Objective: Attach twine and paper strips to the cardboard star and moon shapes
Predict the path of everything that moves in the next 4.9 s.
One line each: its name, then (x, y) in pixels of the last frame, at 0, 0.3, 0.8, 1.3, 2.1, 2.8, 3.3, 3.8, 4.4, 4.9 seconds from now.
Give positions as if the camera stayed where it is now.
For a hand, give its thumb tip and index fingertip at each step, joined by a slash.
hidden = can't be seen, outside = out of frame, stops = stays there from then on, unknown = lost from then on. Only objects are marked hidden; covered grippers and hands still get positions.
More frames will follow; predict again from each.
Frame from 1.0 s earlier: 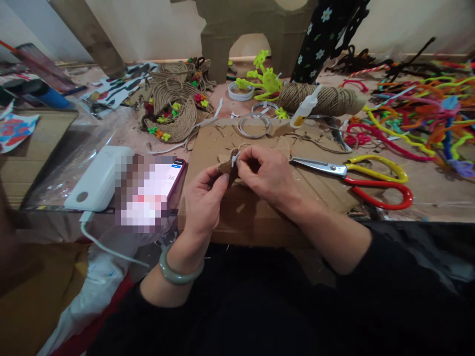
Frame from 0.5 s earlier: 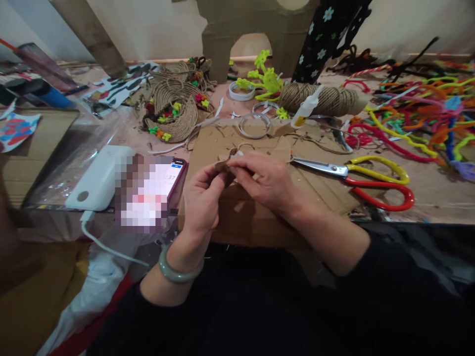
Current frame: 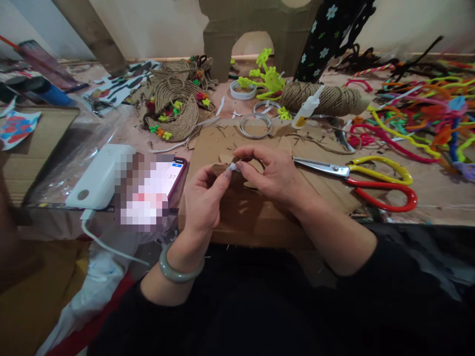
cardboard star with white paper strip and twine: (227, 170) (227, 171) (227, 172) (227, 169) (232, 173) (232, 169) (263, 144) (253, 117) (253, 117) (256, 127)
left hand: (231, 169)/(226, 167) (228, 171)/(226, 171) (230, 171)/(227, 170) (231, 171)/(227, 170) (235, 175)/(233, 173) (234, 171)/(230, 169) (265, 139)/(260, 140) (253, 109)/(246, 111) (257, 106)/(247, 110) (265, 115)/(257, 120)
right hand: (238, 164)/(230, 160) (237, 167)/(229, 164) (237, 168)/(229, 166) (241, 163)/(235, 161) (237, 174)/(233, 175) (240, 156)/(236, 165) (305, 80)/(271, 121) (276, 90)/(272, 92) (274, 102)/(268, 103) (261, 117)/(261, 124)

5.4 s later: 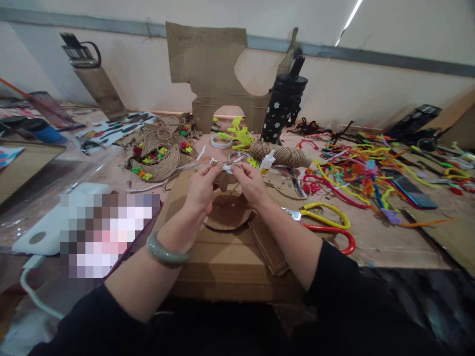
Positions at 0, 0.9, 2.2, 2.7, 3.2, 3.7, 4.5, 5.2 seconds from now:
left hand: (226, 166)/(223, 171) (232, 172)/(228, 171) (236, 175)/(230, 173) (229, 171)/(222, 172) (231, 173)/(229, 172) (235, 175)/(235, 172) stops

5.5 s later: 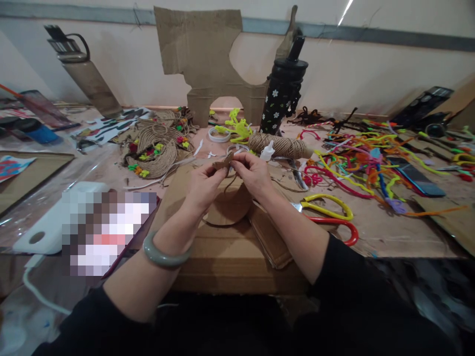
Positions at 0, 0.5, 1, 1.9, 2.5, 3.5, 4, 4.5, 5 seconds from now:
cardboard star with white paper strip and twine: (225, 162) (224, 163) (225, 163) (225, 162) (224, 163) (216, 168) (224, 168) (225, 172) (228, 169)
left hand: (232, 169)/(231, 168) (234, 168)/(231, 168) (232, 168)/(231, 169) (233, 169)/(231, 170) (232, 167)/(230, 168) (227, 164)/(220, 163) (228, 165)/(225, 165) (227, 167)/(225, 165) (231, 168)/(229, 165)
right hand: (230, 162)/(228, 161) (231, 161)/(228, 162) (230, 162)/(227, 160) (231, 161)/(229, 162) (232, 159)/(228, 162) (223, 167)/(228, 172) (231, 161)/(233, 163) (228, 164)/(230, 166) (233, 159)/(234, 162)

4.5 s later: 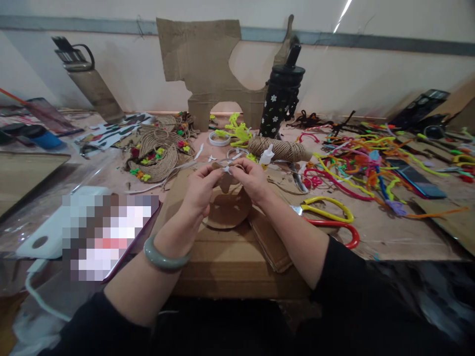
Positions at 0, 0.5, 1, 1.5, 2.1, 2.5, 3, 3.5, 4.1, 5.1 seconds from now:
right hand: (228, 168)/(230, 169) (233, 163)/(234, 166) (242, 158)/(243, 160) (232, 166)/(230, 169) stops

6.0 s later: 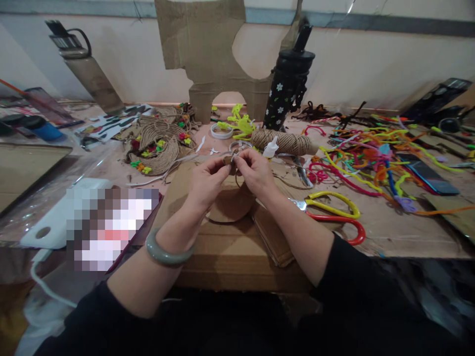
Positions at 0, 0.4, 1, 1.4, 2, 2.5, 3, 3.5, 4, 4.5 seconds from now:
right hand: (234, 157)/(237, 164) (232, 158)/(235, 164) (233, 159)/(235, 165) (234, 158)/(235, 164) (233, 160)/(231, 163) (233, 164)/(232, 166) (235, 166)/(235, 168) (235, 164)/(235, 167) (238, 153)/(236, 151) (229, 163)/(230, 161)

